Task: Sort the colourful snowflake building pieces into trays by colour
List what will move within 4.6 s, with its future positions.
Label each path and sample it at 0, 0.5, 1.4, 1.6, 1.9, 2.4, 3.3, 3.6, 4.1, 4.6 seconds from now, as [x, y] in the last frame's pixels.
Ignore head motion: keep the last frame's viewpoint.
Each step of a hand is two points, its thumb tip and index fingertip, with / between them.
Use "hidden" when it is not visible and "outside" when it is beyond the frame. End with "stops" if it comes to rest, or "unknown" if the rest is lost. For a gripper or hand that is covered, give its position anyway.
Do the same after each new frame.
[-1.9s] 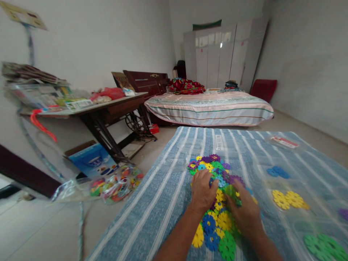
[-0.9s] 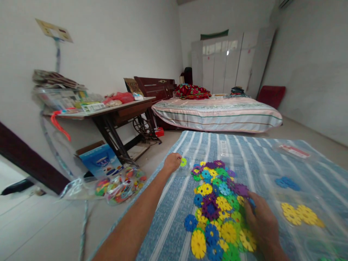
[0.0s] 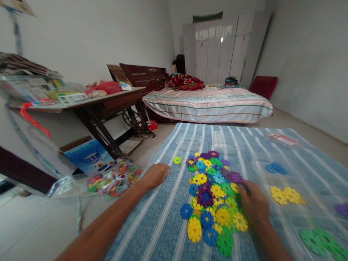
clear plastic tray: [172, 164] [167, 171] hidden hidden hidden hidden hidden hidden [164, 174] [164, 174]
clear plastic tray: hidden [193, 146] [197, 144] [199, 144] [206, 143] [209, 142] [208, 141] [207, 140] [205, 142] [204, 143]
left hand: [168, 174]/[170, 174] [176, 179]/[176, 178] [189, 147]/[190, 142] [192, 149]/[192, 145] [201, 148]/[200, 147] [206, 147]/[205, 148] [207, 147]/[206, 149] [207, 147]/[206, 146] [223, 147]/[225, 147] [224, 142]/[223, 141]
right hand: [242, 186]/[240, 182] [239, 186]/[238, 183] [237, 185]/[236, 182] stops

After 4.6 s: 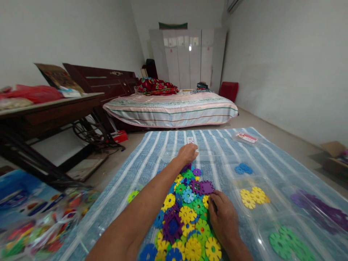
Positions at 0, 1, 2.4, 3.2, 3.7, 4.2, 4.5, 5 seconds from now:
large purple gear piece: [172, 226] [172, 226] [192, 214] outside [243, 260] [310, 213] hidden hidden
large purple gear piece: hidden hidden hidden [176, 225] [176, 225] [173, 224] [174, 249] [306, 198]
left hand: [196, 153]/[196, 151] [189, 163]/[186, 163] [185, 217]/[187, 227] [168, 228]/[171, 226] [179, 239]/[178, 229] [173, 235]/[175, 234] [171, 246]/[177, 253] [158, 226]/[166, 230]
right hand: [212, 201]/[208, 198] [211, 202]/[208, 199] [201, 232]/[194, 214] outside unknown

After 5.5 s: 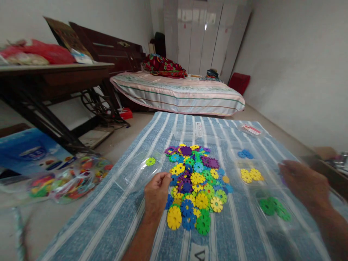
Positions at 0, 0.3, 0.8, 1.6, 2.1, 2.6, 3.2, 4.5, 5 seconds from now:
small dark blue snowflake piece: hidden hidden hidden [174, 182] [172, 184] [181, 189] hidden [141, 178] [141, 178]
left hand: [170, 175]/[170, 176] [169, 177]/[170, 174] [172, 178]/[174, 175] [173, 182]/[176, 175] [174, 183]/[176, 177] [186, 191]/[190, 186] [138, 175]/[142, 176] [168, 198]/[168, 194] [169, 198]/[170, 197]
right hand: [280, 167]/[281, 168] [200, 168]/[198, 169] [201, 161]/[201, 166] [190, 188]/[189, 184] [191, 189]/[189, 188] [191, 188]/[187, 190] [203, 195]/[199, 194] [237, 178]/[236, 179] [237, 157]/[235, 160]

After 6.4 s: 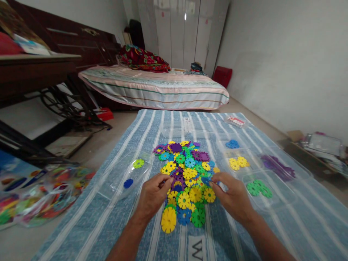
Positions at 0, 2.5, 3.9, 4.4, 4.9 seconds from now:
small purple snowflake piece: hidden [161, 198] [161, 198] [161, 198] [177, 190]

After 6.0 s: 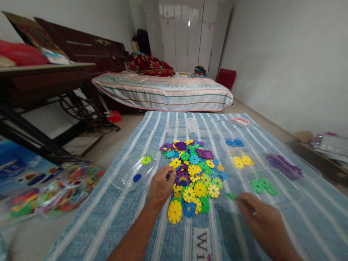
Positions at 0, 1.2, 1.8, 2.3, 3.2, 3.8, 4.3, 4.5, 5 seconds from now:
green snowflake piece: [203, 205] [206, 202] [244, 187] [264, 188] hidden hidden hidden hidden hidden
green snowflake piece: hidden hidden [205, 206] [205, 206] [206, 206] [208, 204] [264, 187] [264, 185] hidden
right hand: [241, 201]/[239, 206] [209, 209]/[206, 206] [251, 190]/[251, 193] [222, 203]/[220, 202] [210, 209]/[208, 205] [212, 204]/[216, 210] [264, 186]/[264, 186] [244, 192]/[243, 191] [202, 200]/[198, 192]

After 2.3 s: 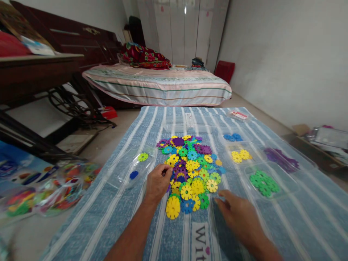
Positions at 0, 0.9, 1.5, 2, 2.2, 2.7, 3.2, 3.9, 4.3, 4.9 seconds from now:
green snowflake piece: [203, 201] [204, 200] [206, 199] [262, 181] [262, 179] hidden hidden hidden hidden hidden
yellow snowflake piece: [197, 186] [197, 186] [197, 186] [197, 186] [197, 186] [196, 188] [202, 188] [240, 154] stops
left hand: [171, 169]/[172, 171] [171, 168]/[172, 171] [171, 169]/[172, 171] [171, 170]/[172, 172] [171, 170]/[172, 172] [170, 169]/[171, 171] [170, 169]/[171, 172] [179, 175]/[176, 171] [176, 175]/[176, 177] [169, 178]/[175, 171]
right hand: [220, 197]/[218, 196] [208, 204]/[206, 199] [210, 199]/[214, 205] [262, 180]/[262, 180] [242, 186]/[240, 185] [200, 195]/[196, 187] [209, 189]/[209, 193] [205, 180]/[203, 180] [200, 182]/[197, 184] [186, 181]/[188, 179]

